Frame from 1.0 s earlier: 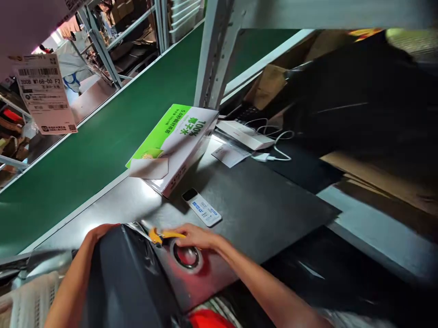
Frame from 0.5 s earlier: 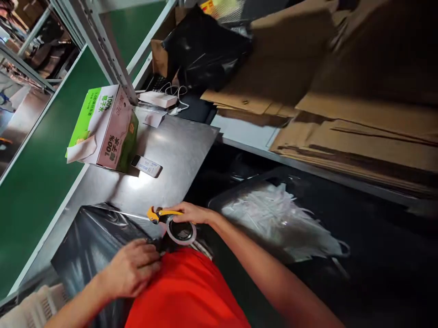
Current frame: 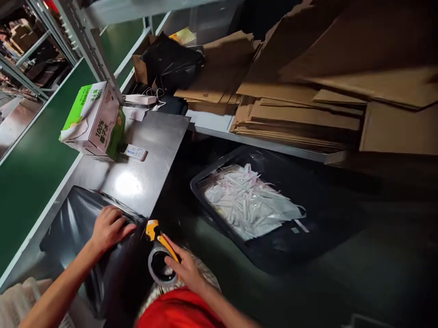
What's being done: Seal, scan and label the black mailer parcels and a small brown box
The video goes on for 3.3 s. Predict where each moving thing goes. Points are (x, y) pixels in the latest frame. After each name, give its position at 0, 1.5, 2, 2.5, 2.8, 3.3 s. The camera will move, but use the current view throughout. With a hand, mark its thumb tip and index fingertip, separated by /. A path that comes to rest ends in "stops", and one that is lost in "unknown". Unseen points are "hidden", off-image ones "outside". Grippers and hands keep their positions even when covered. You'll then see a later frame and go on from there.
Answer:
black mailer parcel: (92, 246) hidden (93, 197) (97, 191) (90, 193) (90, 195)
yellow tape dispenser with tape roll: (162, 255) (120, 184) (133, 178) (147, 171) (156, 220) (104, 263)
right hand: (165, 253)/(159, 231) (117, 183)/(114, 179) unknown

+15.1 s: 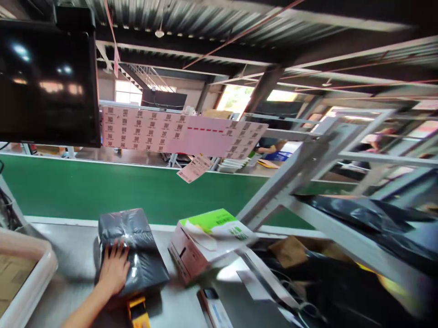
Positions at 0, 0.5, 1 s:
black mailer parcel: (131, 251) (134, 261) (139, 277)

